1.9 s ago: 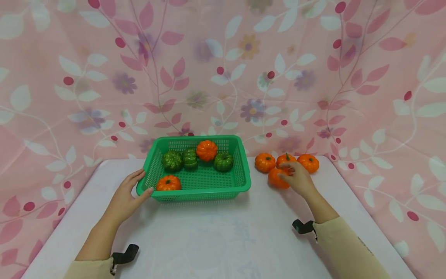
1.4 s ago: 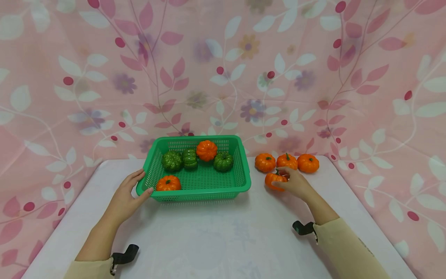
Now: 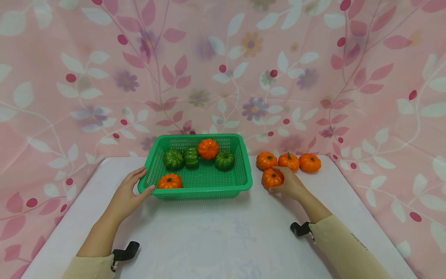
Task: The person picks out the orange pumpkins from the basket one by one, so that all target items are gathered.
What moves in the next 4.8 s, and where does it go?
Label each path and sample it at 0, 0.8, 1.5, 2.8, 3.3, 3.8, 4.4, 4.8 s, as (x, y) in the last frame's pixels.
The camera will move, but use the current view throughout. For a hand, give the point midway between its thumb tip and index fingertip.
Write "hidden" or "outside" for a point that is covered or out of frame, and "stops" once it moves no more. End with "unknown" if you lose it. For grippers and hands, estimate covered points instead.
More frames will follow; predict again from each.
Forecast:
small orange pumpkin: (208, 149) (208, 149) (208, 149) (208, 149) (207, 149) (207, 150) (211, 145) (225, 143)
right hand: (271, 179) (270, 179) (272, 173) (213, 141) (207, 142) (208, 145) (211, 140) (225, 138)

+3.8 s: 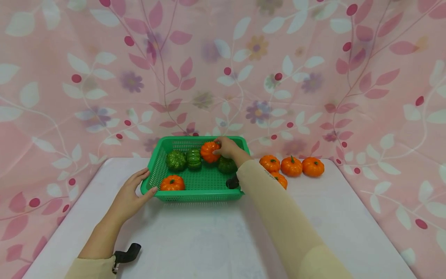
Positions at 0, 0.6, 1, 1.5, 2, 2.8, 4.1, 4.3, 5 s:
small orange pumpkin: (210, 152) (214, 148) (229, 145) (268, 150) (305, 167) (307, 179) (302, 185) stops
right hand: (211, 147) (214, 142) (229, 140) (270, 146) (305, 164) (307, 176) (303, 184) stops

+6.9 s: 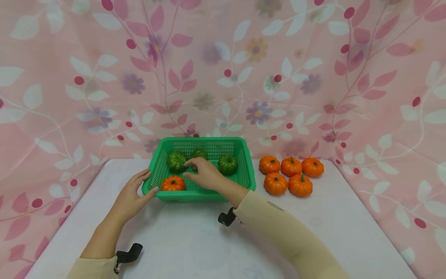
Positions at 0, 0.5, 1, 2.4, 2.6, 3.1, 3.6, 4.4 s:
small orange pumpkin: (174, 184) (173, 185) (173, 185) (226, 153) (250, 150) (308, 163) (330, 181) (324, 187)
right hand: (181, 172) (169, 177) (168, 180) (228, 146) (253, 144) (313, 157) (335, 175) (332, 180)

